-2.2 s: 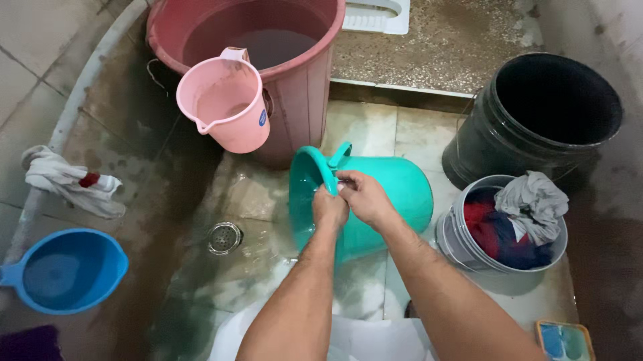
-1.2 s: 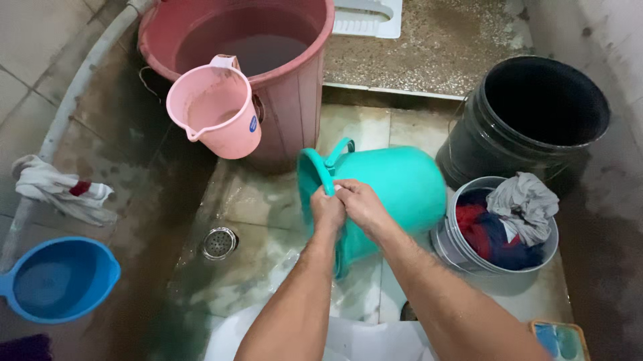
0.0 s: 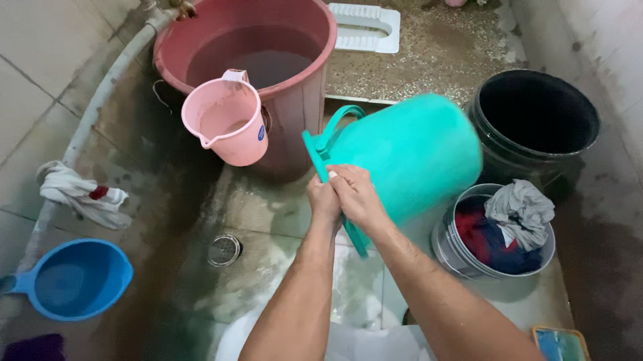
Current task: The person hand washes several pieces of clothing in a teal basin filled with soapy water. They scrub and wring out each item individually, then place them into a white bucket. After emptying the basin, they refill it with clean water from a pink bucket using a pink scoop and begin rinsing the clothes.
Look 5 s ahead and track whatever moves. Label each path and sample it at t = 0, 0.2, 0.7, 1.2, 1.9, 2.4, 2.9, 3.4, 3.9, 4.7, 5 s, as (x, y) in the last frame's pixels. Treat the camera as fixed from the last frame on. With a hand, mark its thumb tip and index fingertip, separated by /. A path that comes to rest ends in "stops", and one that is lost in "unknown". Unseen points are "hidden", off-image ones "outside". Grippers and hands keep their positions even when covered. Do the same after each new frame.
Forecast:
teal plastic bucket: (394, 168) (366, 180) (339, 213) (344, 217) (353, 230) (350, 220) (345, 209) (345, 209) (322, 220) (306, 201) (302, 201)
pink plastic scoop mug: (226, 120) (226, 120) (226, 120) (226, 120) (242, 114) (240, 25) (263, 50) (265, 45) (285, 65) (233, 43) (264, 28)
left hand: (336, 171)/(339, 169) (346, 171)/(345, 173) (398, 246)/(382, 213) (312, 146)/(300, 143) (206, 111)/(200, 105) (216, 39)/(206, 30) (242, 53)/(232, 48) (276, 161)/(256, 163) (269, 207)/(259, 199) (245, 204)/(231, 173) (243, 205)/(234, 168)
right hand: (333, 175)/(326, 171) (335, 168)/(338, 171) (386, 200)/(388, 207) (406, 224)/(406, 222) (385, 224)/(399, 199) (359, 180)/(365, 151) (279, 40)/(268, 2) (280, 30)/(286, 13) (276, 66)/(278, 69) (261, 33)/(247, 22) (292, 4)/(290, 7)

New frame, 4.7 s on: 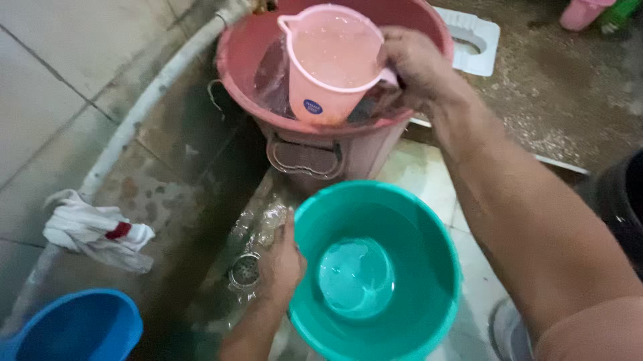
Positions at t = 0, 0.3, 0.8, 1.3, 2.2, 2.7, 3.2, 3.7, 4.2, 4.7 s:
pink plastic scoop mug: (332, 63) (384, 60) (447, 133) (472, 126) (338, 114) (314, 83) (385, 85) (457, 169) (457, 123) (360, 76)
left hand: (294, 247)/(287, 208) (291, 248)/(292, 205) (291, 250)/(304, 212) stops
right hand: (376, 62)/(359, 43) (442, 42)/(436, 45) (482, 121)/(475, 84) (484, 160)/(459, 129) (349, 116)/(341, 101) (349, 74)/(343, 68) (441, 58)/(424, 39) (463, 179)/(451, 144) (450, 172)/(421, 145) (359, 92)/(354, 78)

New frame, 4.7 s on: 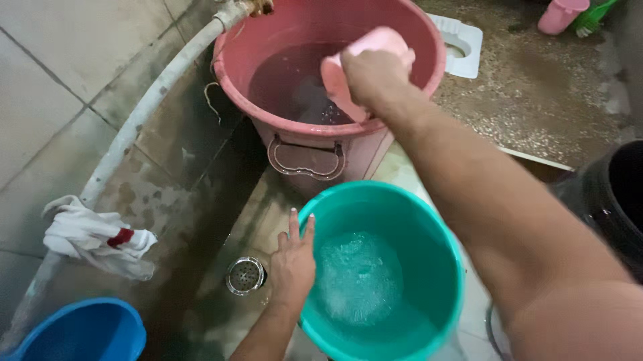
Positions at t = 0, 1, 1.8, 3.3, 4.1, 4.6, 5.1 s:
pink plastic scoop mug: (362, 72) (332, 41) (470, 239) (319, 109) (384, 79) (504, 279) (500, 190)
right hand: (361, 88)/(356, 75) (379, 37)/(368, 13) (472, 234)/(465, 202) (343, 112)/(337, 109) (437, 44)/(414, 30) (495, 265)/(477, 230) (492, 199)/(477, 167)

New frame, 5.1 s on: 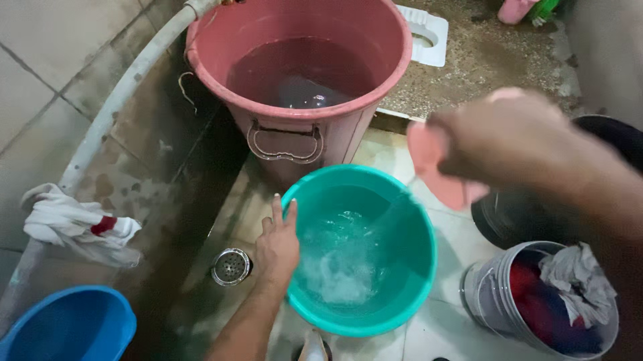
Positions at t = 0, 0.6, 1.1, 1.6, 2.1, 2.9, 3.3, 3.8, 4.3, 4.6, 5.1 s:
teal plastic bucket: (358, 251) (358, 249) (379, 258) (433, 288) (460, 309) (461, 302) (459, 304) (456, 312) (456, 300) (450, 292) (436, 292)
pink plastic scoop mug: (457, 155) (324, 43) (351, 75) (359, 114) stops
bunch of grey and navy-red clothes: (571, 296) (571, 296) (571, 296) (571, 296) (571, 296) (572, 294) (572, 293) outside (438, 299) stops
left hand: (285, 235)/(291, 200) (287, 234)/(274, 198) (303, 245)/(298, 204) (369, 296)/(351, 238) (455, 345)/(447, 291) (451, 348)/(444, 301) (433, 333)/(426, 295) (444, 338)/(435, 296) (423, 329)/(412, 302) outside/(413, 309) outside/(420, 332)
right hand: (452, 166)/(439, 139) (326, 56)/(334, 23) (387, 75)/(385, 58) (498, 294)/(491, 276) (532, 325)/(537, 312) (507, 310)/(549, 275) (546, 295)/(572, 282) outside/(597, 298) (491, 289)/(492, 273) (532, 269)/(526, 276) (504, 278)/(507, 273)

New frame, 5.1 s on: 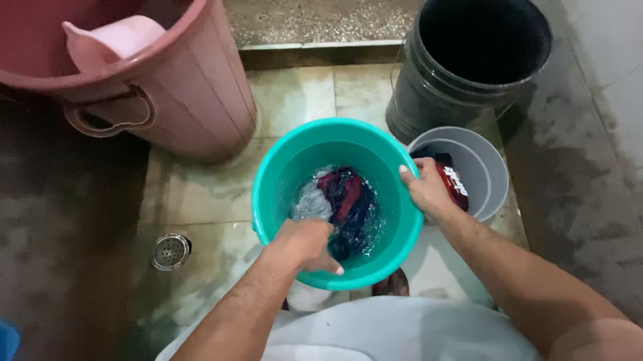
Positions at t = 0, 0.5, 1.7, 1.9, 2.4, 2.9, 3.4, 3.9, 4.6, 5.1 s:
teal plastic bucket: (338, 204) (327, 204) (329, 209) (333, 209) (327, 201) (326, 200) (325, 200) (335, 207) (325, 199) (331, 204)
bunch of red, brown and blue clothes: (451, 186) (430, 185) (383, 184) (319, 211) (319, 211) (319, 211) (319, 211) hidden hidden hidden
black garment: hidden hidden hidden (428, 176) (428, 176) (427, 176) (483, 145) (333, 213) stops
light green garment: hidden hidden hidden hidden hidden hidden (417, 181) (417, 181) (430, 178) (431, 211)
left hand: (335, 276)/(324, 242) (360, 298)/(353, 257) (344, 217)/(305, 160) (312, 229)/(298, 186) (317, 241)/(310, 209) (315, 253)/(307, 209) (318, 239)/(307, 208) (305, 233)/(291, 217) (310, 249)/(298, 213) (308, 242)/(298, 209)
right hand: (402, 169)/(409, 165) (421, 178)/(455, 157) (405, 186)/(394, 152) (362, 216)/(367, 192) (427, 170)/(454, 152) (409, 187)/(434, 158) (493, 158)/(504, 89) (401, 163)/(406, 170) (404, 179)/(407, 187) (404, 189)/(408, 192)

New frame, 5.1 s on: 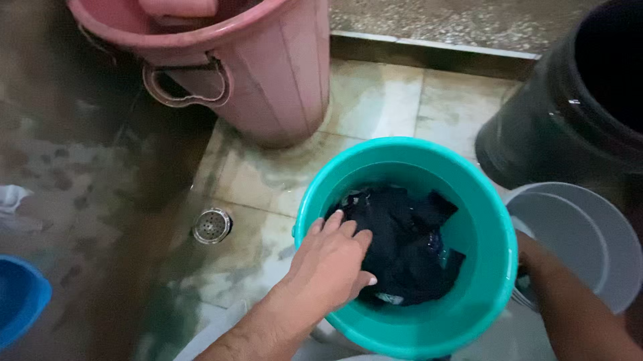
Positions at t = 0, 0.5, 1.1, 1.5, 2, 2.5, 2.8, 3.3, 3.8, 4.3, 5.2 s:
black garment: (400, 246) (400, 246) (400, 246) (400, 246) (400, 246) (400, 246) (400, 246) (380, 243) (375, 222) (392, 240) (406, 230)
light green garment: (522, 281) (519, 239) (554, 278) (395, 254) (381, 211) (383, 243) (390, 251) (393, 235) (389, 255) (363, 240) (367, 223)
left hand: (370, 284)/(365, 241) (370, 278)/(367, 237) (397, 278)/(393, 247) (341, 284)/(332, 267) (352, 269)/(339, 263) (346, 259)/(337, 257) (348, 259)/(339, 259) (349, 259)/(339, 257) (344, 258)/(338, 254) (342, 262)/(333, 259) (347, 258)/(339, 256)
right hand: (480, 233)/(482, 238) (517, 237)/(532, 229) (620, 227)/(639, 167) (384, 285)/(381, 223) (351, 248)/(357, 208) (369, 267)/(394, 229) (362, 264)/(387, 217) (392, 227)/(411, 216) (362, 284)/(347, 264) (357, 213)/(365, 211) (363, 223)/(363, 206)

